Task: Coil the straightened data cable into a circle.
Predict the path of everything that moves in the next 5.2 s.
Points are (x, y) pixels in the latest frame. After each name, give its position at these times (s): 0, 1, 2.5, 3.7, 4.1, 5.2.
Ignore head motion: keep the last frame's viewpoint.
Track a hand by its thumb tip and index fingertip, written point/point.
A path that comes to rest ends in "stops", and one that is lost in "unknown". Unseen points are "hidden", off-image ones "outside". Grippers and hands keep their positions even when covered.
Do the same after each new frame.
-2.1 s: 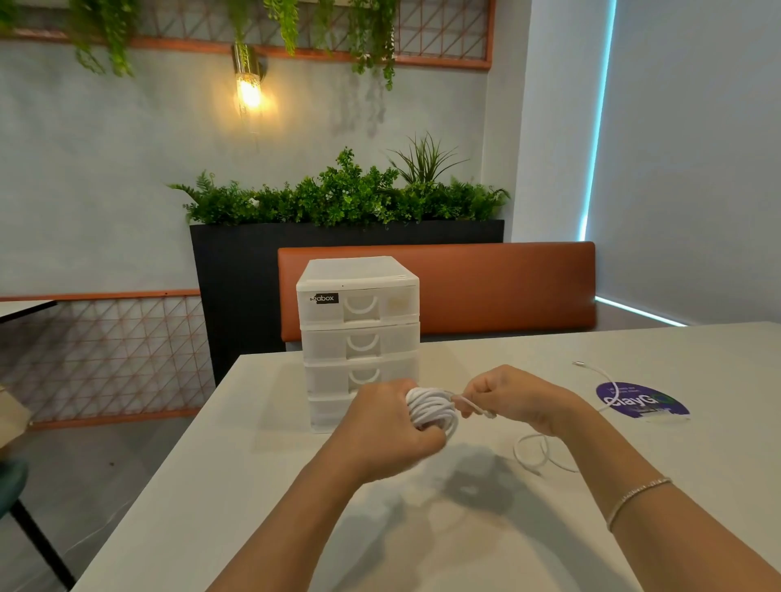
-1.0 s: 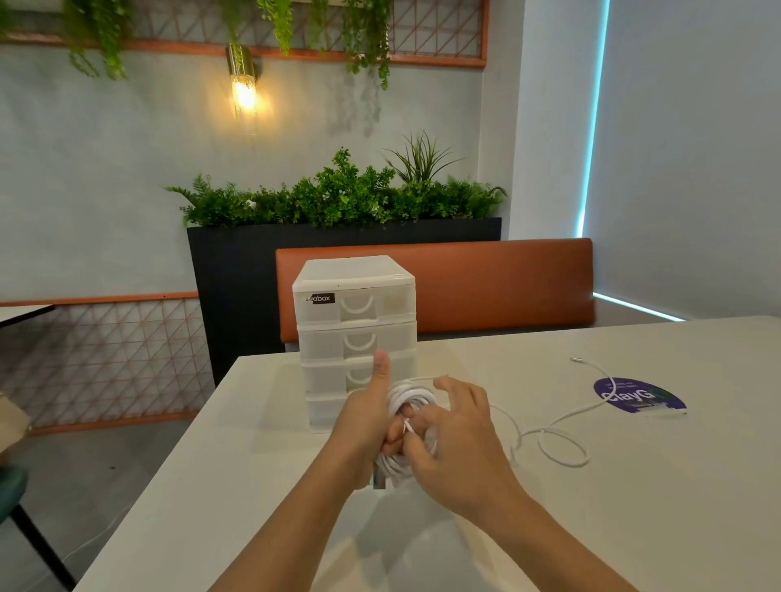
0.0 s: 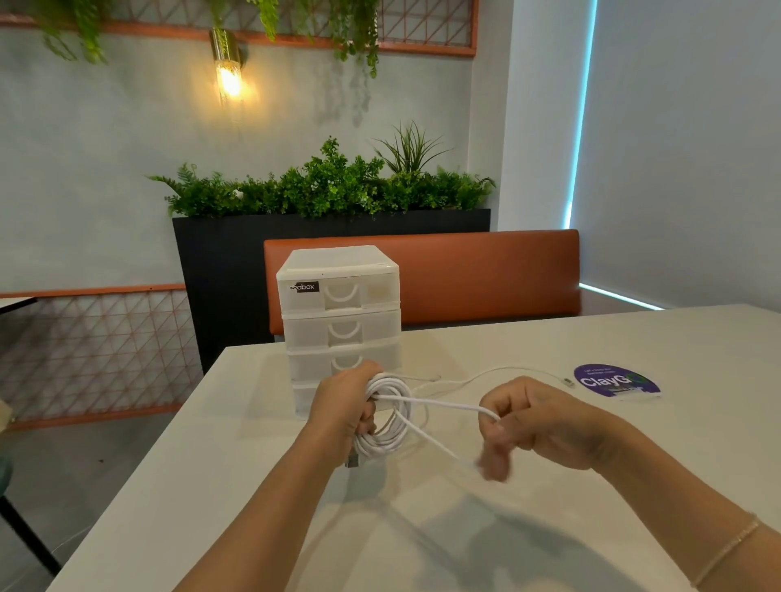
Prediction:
white data cable: (386, 415) (393, 414) (373, 412) (409, 435) (414, 422) (425, 416)
left hand: (377, 369)/(376, 392) (381, 374)/(379, 400) (355, 368)/(361, 394) (370, 344)/(413, 396) (395, 352)/(418, 397) (434, 389)/(408, 355)
right hand: (481, 437)/(481, 452) (437, 448)/(469, 437) (612, 359)/(633, 377) (374, 356)/(376, 367) (400, 362)/(396, 392) (409, 397)/(411, 409)

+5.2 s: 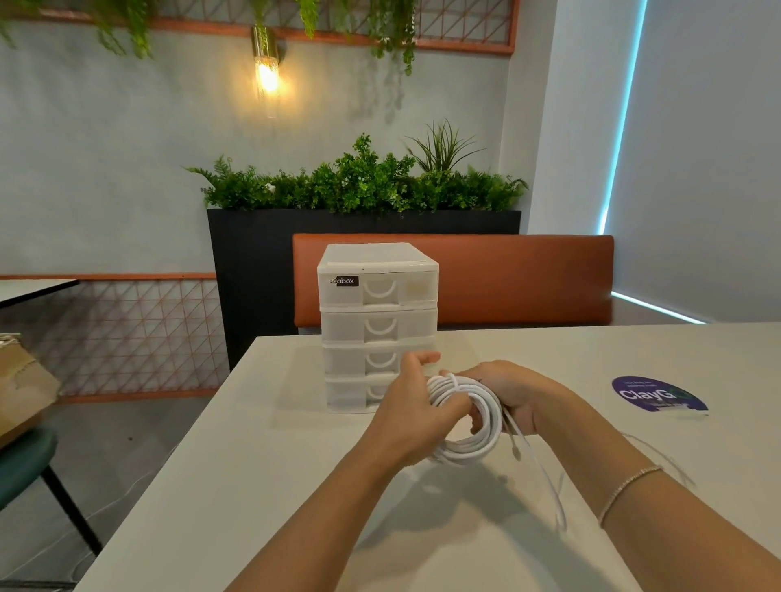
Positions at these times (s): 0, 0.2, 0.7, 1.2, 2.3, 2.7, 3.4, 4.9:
white data cable: (464, 419) (457, 420) (441, 405) (448, 411) (445, 401) (435, 394) (429, 379) (435, 377)
left hand: (477, 392)/(449, 355) (464, 376)/(453, 382) (438, 356)/(432, 381) (449, 365)/(446, 382) (439, 355)/(439, 371) (429, 349)/(428, 361) (417, 336)/(420, 350) (419, 330)/(427, 352)
right hand: (446, 398)/(449, 411) (445, 391)/(442, 409) (476, 407)/(470, 411) (463, 414)/(466, 424) (460, 386)/(435, 391) (438, 443)/(425, 384) (424, 416)/(426, 371) (447, 398)/(431, 374)

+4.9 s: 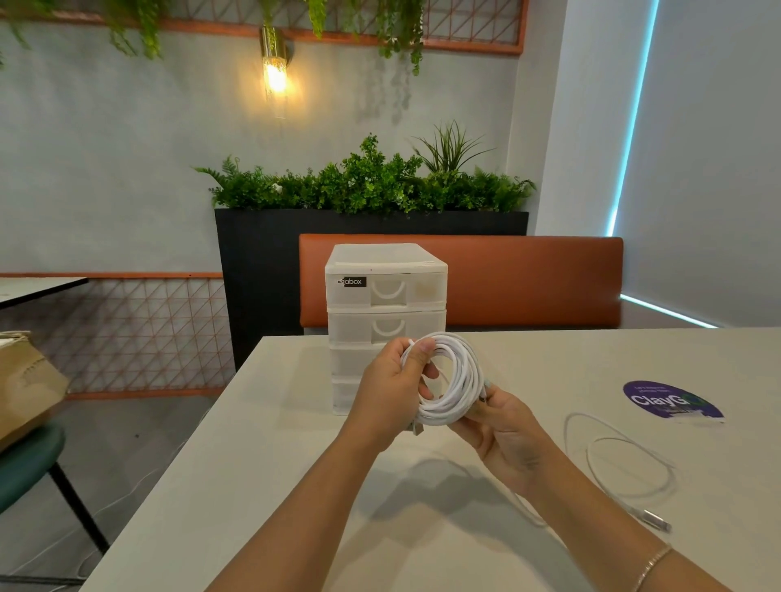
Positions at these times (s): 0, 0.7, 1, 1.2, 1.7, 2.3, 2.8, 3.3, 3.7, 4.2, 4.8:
white data cable: (444, 380) (432, 366) (431, 365) (435, 369) (441, 376) (440, 375) (445, 373) (446, 371) (445, 374) (438, 380) (453, 408)
left hand: (428, 332)/(436, 354) (416, 326)/(420, 342) (409, 324)/(415, 338) (417, 327)/(421, 341) (425, 332)/(431, 347) (424, 330)/(429, 350) (429, 331)/(434, 351) (426, 329)/(433, 351) (424, 331)/(431, 352) (430, 340)/(427, 353) (457, 364)/(451, 374)
right hand: (457, 402)/(440, 377) (447, 407)/(428, 379) (441, 400)/(434, 370) (441, 402)/(438, 366) (433, 416)/(424, 372) (432, 424)/(422, 360) (448, 423)/(427, 358) (451, 426)/(425, 360) (455, 420)/(430, 381) (469, 422)/(462, 384) (509, 365)/(513, 370)

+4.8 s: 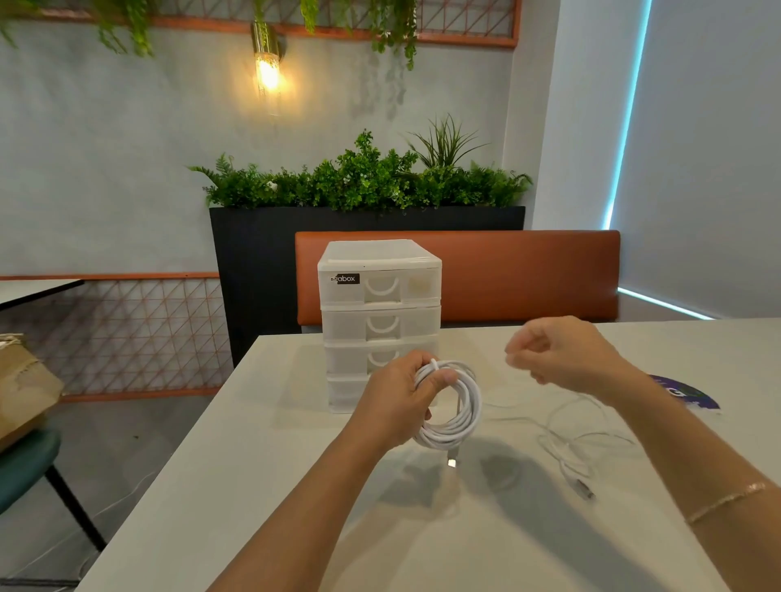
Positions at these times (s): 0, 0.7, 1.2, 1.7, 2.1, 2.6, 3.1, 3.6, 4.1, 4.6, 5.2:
white data cable: (448, 404) (443, 389) (443, 395) (433, 390) (420, 397) (421, 398) (426, 397) (419, 378) (405, 374) (398, 373) (408, 385)
left hand: (452, 360)/(446, 370) (443, 345)/(443, 360) (442, 343)/(444, 348) (438, 351)/(427, 339) (412, 342)/(421, 361) (418, 348)/(422, 356) (416, 341)/(412, 365) (408, 333)/(400, 342) (396, 331)/(385, 339) (385, 328)/(376, 340) (405, 340)/(394, 348)
right hand: (505, 360)/(508, 365) (431, 385)/(424, 380) (422, 411)/(426, 417) (428, 404)/(447, 438) (477, 431)/(491, 419) (526, 393)/(528, 496) (490, 442)/(550, 457) (401, 413)/(427, 437) (471, 414)/(477, 424) (727, 388)/(745, 429) (432, 380)/(439, 393)

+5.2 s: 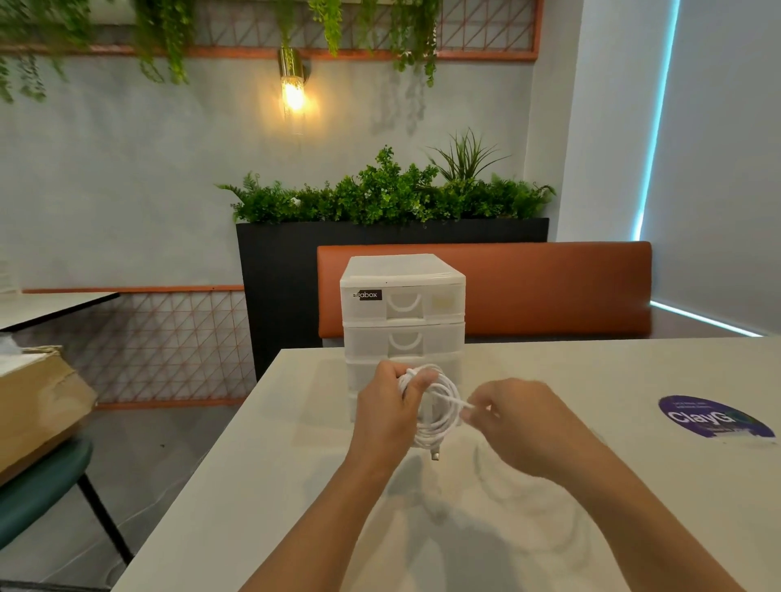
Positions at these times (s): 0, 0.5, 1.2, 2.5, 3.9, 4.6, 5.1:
white data cable: (431, 405) (485, 447) (490, 432) (440, 406) (460, 415) (451, 408) (441, 410)
left hand: (428, 359)/(416, 367) (496, 397)/(477, 416) (508, 408)/(485, 375) (447, 368)/(425, 356) (466, 379)/(458, 376) (465, 387)/(454, 359) (443, 389)/(447, 353)
right hand: (456, 401)/(463, 415) (466, 363)/(461, 366) (475, 404)/(472, 412) (439, 399)/(436, 395) (518, 362)/(522, 351) (448, 401)/(440, 395) (487, 412)/(503, 425)

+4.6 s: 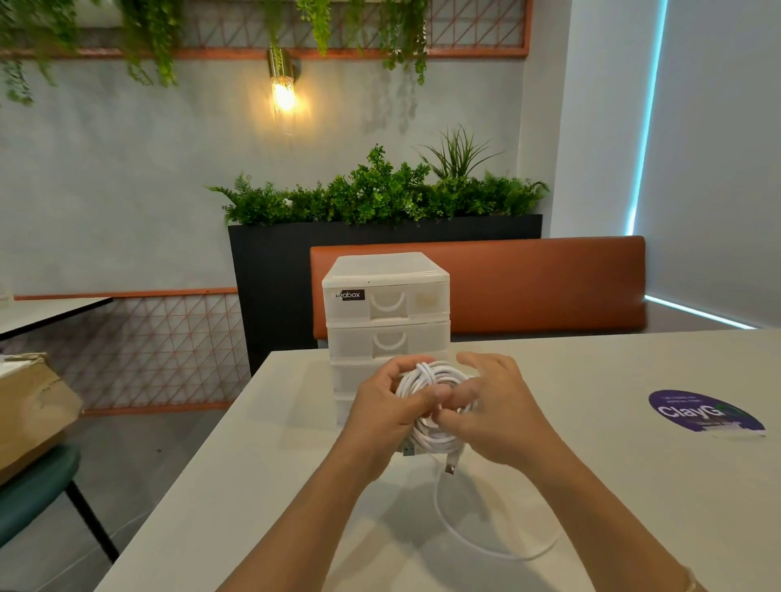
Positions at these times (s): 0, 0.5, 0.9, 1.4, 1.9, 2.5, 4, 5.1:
white data cable: (434, 408) (425, 411) (430, 414) (444, 405) (449, 403) (423, 398) (463, 431) (441, 423)
left hand: (448, 386)/(437, 359) (427, 389)/(431, 352) (423, 390)/(435, 360) (433, 411)/(437, 381) (443, 406)/(445, 377) (422, 382)/(419, 353) (475, 409)/(466, 377) (447, 388)/(442, 376)
right hand: (431, 401)/(424, 395) (470, 412)/(487, 424) (544, 431)/(585, 431) (591, 369)/(646, 408) (621, 401)/(660, 438) (486, 436)/(481, 459) (452, 353)/(455, 361) (463, 367)/(471, 365)

